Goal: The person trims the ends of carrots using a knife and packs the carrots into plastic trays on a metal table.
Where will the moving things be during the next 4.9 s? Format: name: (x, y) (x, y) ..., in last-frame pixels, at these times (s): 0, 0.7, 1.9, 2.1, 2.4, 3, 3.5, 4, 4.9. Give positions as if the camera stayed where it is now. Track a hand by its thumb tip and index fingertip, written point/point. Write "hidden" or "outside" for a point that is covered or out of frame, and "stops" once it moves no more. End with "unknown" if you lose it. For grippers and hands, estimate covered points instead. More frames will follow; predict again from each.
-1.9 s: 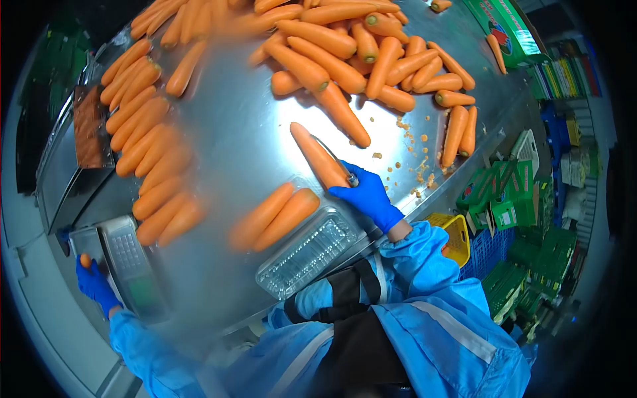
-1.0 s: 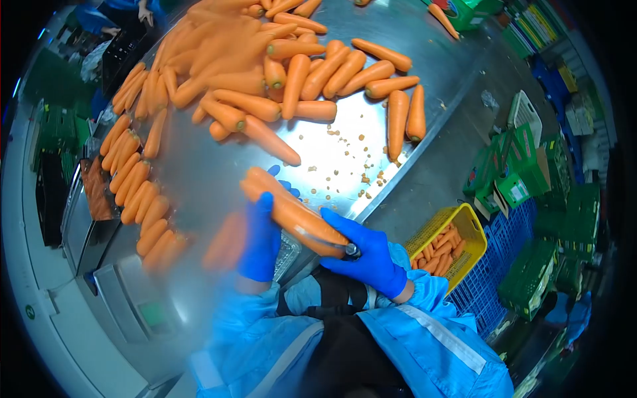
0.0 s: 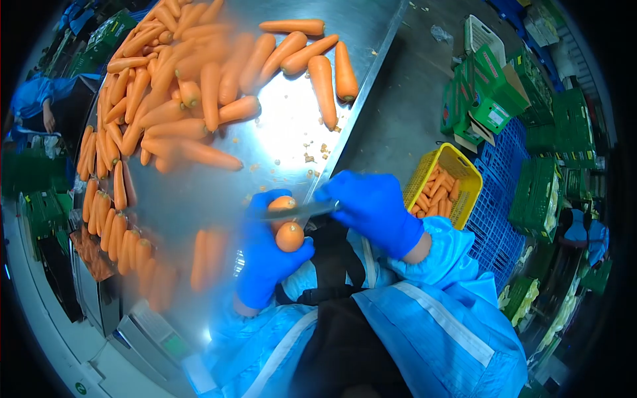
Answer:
curved knife: (307, 210) (310, 195) (281, 207) (236, 233) (231, 238) (228, 238) (234, 242) (226, 240) (179, 224)
orange carrot: (290, 237) (277, 236) (193, 279) (172, 306) (177, 324) (187, 327) (194, 327) (182, 329) (167, 285)
orange carrot: (282, 208) (270, 212) (195, 253) (173, 281) (176, 305) (186, 310) (193, 310) (180, 313) (161, 261)
left hand: (310, 235)/(285, 200) (298, 237)/(275, 197) (161, 262)/(173, 234) (150, 301)/(148, 271) (156, 319)/(159, 290) (161, 322)/(172, 299) (168, 318)/(176, 304) (156, 326)/(164, 302) (136, 277)/(137, 261)
right hand: (329, 213)/(322, 201) (329, 199)/(321, 187) (277, 222)/(275, 197) (250, 248)/(242, 219) (246, 248)/(239, 232) (244, 247)/(235, 232) (249, 247)/(237, 234) (237, 247)/(238, 238) (176, 255)/(188, 248)

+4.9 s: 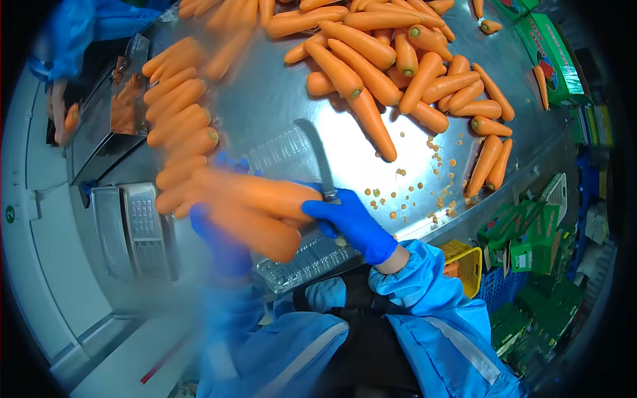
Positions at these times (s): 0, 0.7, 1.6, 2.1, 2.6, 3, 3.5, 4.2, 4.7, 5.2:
curved knife: (324, 174) (383, 115) (383, 173) (403, 207) (405, 204) stops
orange carrot: (249, 227) (264, 160) (277, 144) (271, 138) (278, 147) (172, 97) (172, 94) hidden hidden hidden
orange carrot: (264, 195) (326, 129) (274, 123) (268, 113) (276, 123) (166, 76) (169, 78) hidden hidden hidden
clear plastic tray: (277, 154) (277, 154) (273, 134) (268, 127) (275, 136) (169, 87) (171, 88) hidden hidden hidden
plastic tray with two carrots: (185, 196) (185, 196) (185, 196) (185, 196) (185, 196) (185, 196) (185, 196) (191, 193) (187, 159) (180, 136)
left hand: (212, 191)/(215, 163) (285, 166)/(280, 143) (279, 147)/(257, 115) (276, 155)/(252, 104) (276, 162)/(259, 110) (170, 113)/(150, 74) (176, 100)/(167, 73) (222, 207)/(189, 181) (210, 169)/(185, 147) (207, 140)/(182, 120)
right hand: (303, 209)/(302, 201) (356, 152)/(361, 121) (373, 193)/(370, 184) (397, 224)/(396, 213) (397, 224)/(396, 214) (398, 223)/(396, 215) stops

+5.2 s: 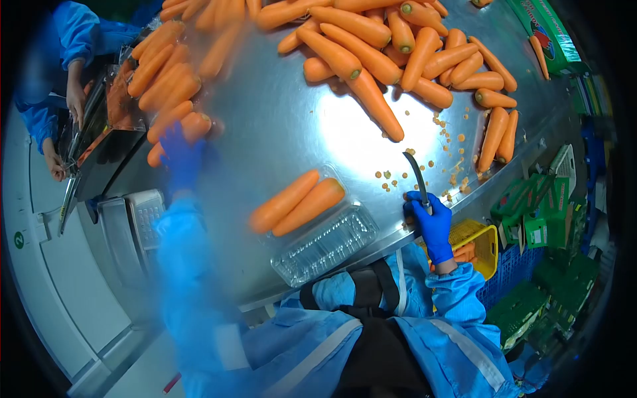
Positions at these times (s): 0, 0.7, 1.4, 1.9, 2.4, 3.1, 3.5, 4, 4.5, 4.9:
curved knife: (419, 181) (426, 181) (425, 181) (427, 181) (427, 181) (430, 183) (424, 182) (384, 117) (384, 66) (426, 160)
plastic tray with two carrots: (298, 203) (292, 207) (186, 187) (204, 165) (195, 165) stops
clear plastic tray: (323, 245) (323, 245) (323, 245) (323, 245) (329, 243) (299, 217) (294, 200) stops
orange carrot: (220, 52) (220, 52) (220, 52) (220, 52) (220, 52) (220, 52) (220, 52) (223, 46) (257, 69) (337, 166)
orange carrot: (329, 54) (329, 54) (329, 54) (329, 54) (329, 54) (329, 54) (329, 54) (329, 54) (340, 76) (376, 142)
left hand: (208, 139)/(181, 121) (287, 210)/(280, 185) (208, 182)/(193, 168) (211, 180)/(196, 161) (312, 246)/(311, 227) (280, 216)/(277, 201) (268, 172)/(256, 152) (216, 62)/(196, 49) (244, 81)/(255, 74) (327, 156)/(353, 151)
right hand: (416, 204)/(412, 196) (420, 204)/(417, 196) (417, 203)/(414, 195) (419, 206)/(416, 197) (420, 203)/(417, 195) (421, 204)/(417, 196) (420, 203)/(415, 197) (383, 130)/(394, 88) (364, 83)/(362, 90) (417, 175)/(391, 183)

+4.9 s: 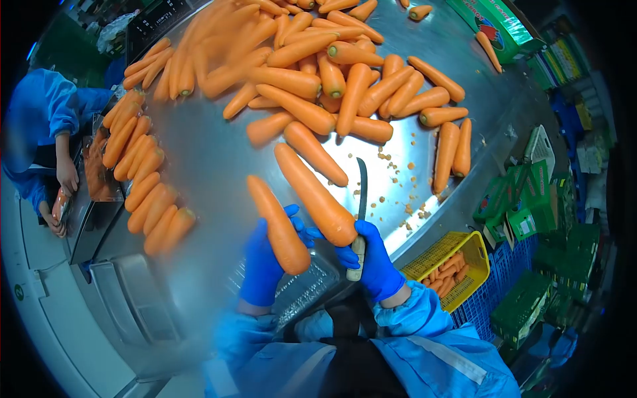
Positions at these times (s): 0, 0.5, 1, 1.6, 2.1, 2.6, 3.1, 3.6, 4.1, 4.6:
curved knife: (362, 204) (376, 291) (375, 301) (369, 317) (374, 306) (381, 264) (342, 250) (278, 229) (272, 236) (380, 232)
clear plastic tray: (260, 254) (260, 254) (260, 254) (260, 254) (260, 254) (260, 254) (260, 254) (260, 254) (254, 264) (190, 253)
orange carrot: (279, 226) (321, 262) (327, 284) (340, 297) (350, 303) (330, 303) (287, 266) (257, 247) (254, 251) (186, 245)
orange carrot: (317, 195) (330, 252) (328, 296) (335, 311) (342, 318) (303, 314) (249, 286) (262, 265) (259, 270) (194, 261)
left hand: (263, 222)/(292, 209) (318, 255)/(315, 228) (349, 309)/(326, 267) (355, 325)/(339, 280) (363, 331)/(349, 286) (306, 322)/(323, 267) (248, 294)/(237, 255) (263, 275)/(256, 255) (277, 269)/(254, 238) (208, 261)/(184, 237)
right hand: (355, 221)/(332, 232) (353, 306)/(374, 265) (387, 310)/(391, 295) (395, 311)/(391, 296) (398, 303)/(396, 287) (370, 293)/(367, 270) (318, 290)/(320, 258) (282, 254)/(276, 220) (276, 246)/(261, 222) (372, 256)/(368, 248)

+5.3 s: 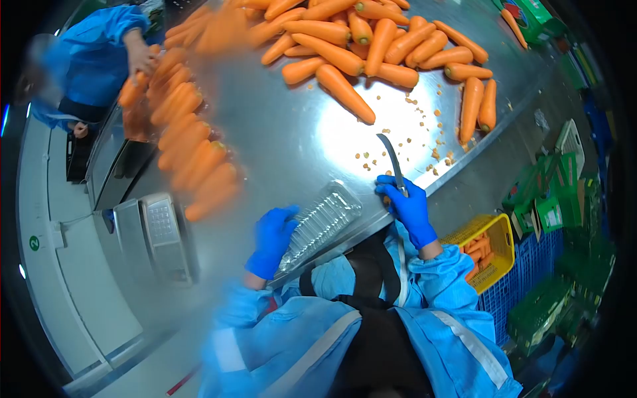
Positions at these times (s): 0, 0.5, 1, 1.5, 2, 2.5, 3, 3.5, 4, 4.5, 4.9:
curved knife: (394, 164) (393, 167) (387, 137) (376, 112) (403, 124) (412, 104) (419, 133) (412, 179) (425, 169) (414, 168) (443, 159)
clear plastic tray: (317, 225) (298, 195) (310, 162) stops
orange carrot: (329, 54) (329, 54) (329, 54) (329, 54) (327, 59) (328, 109) (372, 144) (373, 155) (370, 156) (384, 163) (376, 149)
orange carrot: (345, 94) (345, 94) (345, 94) (349, 94) (375, 115) (392, 139) (386, 165) (384, 182) (377, 183) (393, 190) (390, 168)
left hand: (295, 223)/(295, 208) (270, 199)/(268, 188) (284, 165)/(278, 146) (292, 47)/(297, 52) (303, 32)/(306, 39) (321, 77)/(341, 85) (408, 168)/(394, 129) (403, 186)/(391, 134) (400, 190)/(391, 139) (412, 195)/(403, 145) (406, 171)/(392, 134)
right hand: (386, 187)/(382, 180) (386, 187)/(383, 179) (385, 159)/(390, 142) (368, 121)/(375, 99) (400, 144)/(403, 117) (408, 136)/(409, 110) (412, 163)/(416, 142) (433, 191)/(430, 159) (440, 186)/(441, 159) (436, 178)/(431, 148) (419, 162)/(422, 150)

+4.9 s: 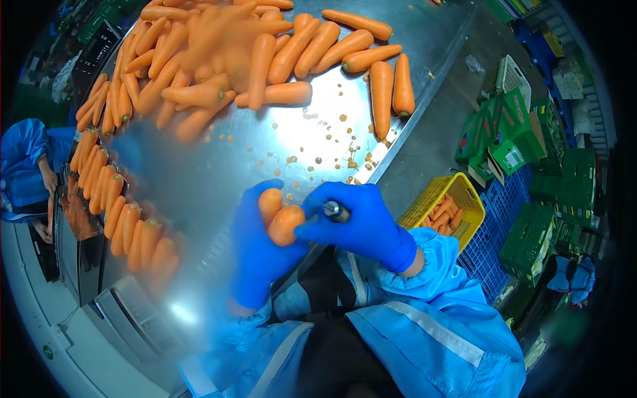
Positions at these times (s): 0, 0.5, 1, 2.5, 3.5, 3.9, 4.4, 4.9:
curved knife: (331, 209) (303, 173) (305, 192) (232, 206) (251, 203) (291, 183) (323, 168) (336, 166)
clear plastic tray: (216, 236) (216, 236) (216, 236) (216, 236) (204, 239) (202, 247) (202, 265) (172, 281)
orange carrot: (271, 204) (258, 199) (257, 199) (214, 230) (210, 230) (210, 232) (205, 250) (187, 263)
orange carrot: (286, 225) (270, 218) (282, 245) (227, 233) (224, 232) (222, 233) (219, 250) (194, 264)
left hand: (302, 224)/(276, 190) (290, 224)/(267, 190) (285, 210)/(253, 177) (220, 223)/(210, 212) (232, 241)/(202, 222) (235, 247)/(200, 221) (230, 270)/(194, 245) (209, 284)/(174, 261)
right hand: (300, 228)/(307, 205) (293, 219)/(290, 201) (303, 237)/(296, 228) (239, 231)/(231, 200) (261, 220)/(255, 203) (292, 209)/(288, 200) (309, 199)/(303, 191) (317, 195)/(311, 190)

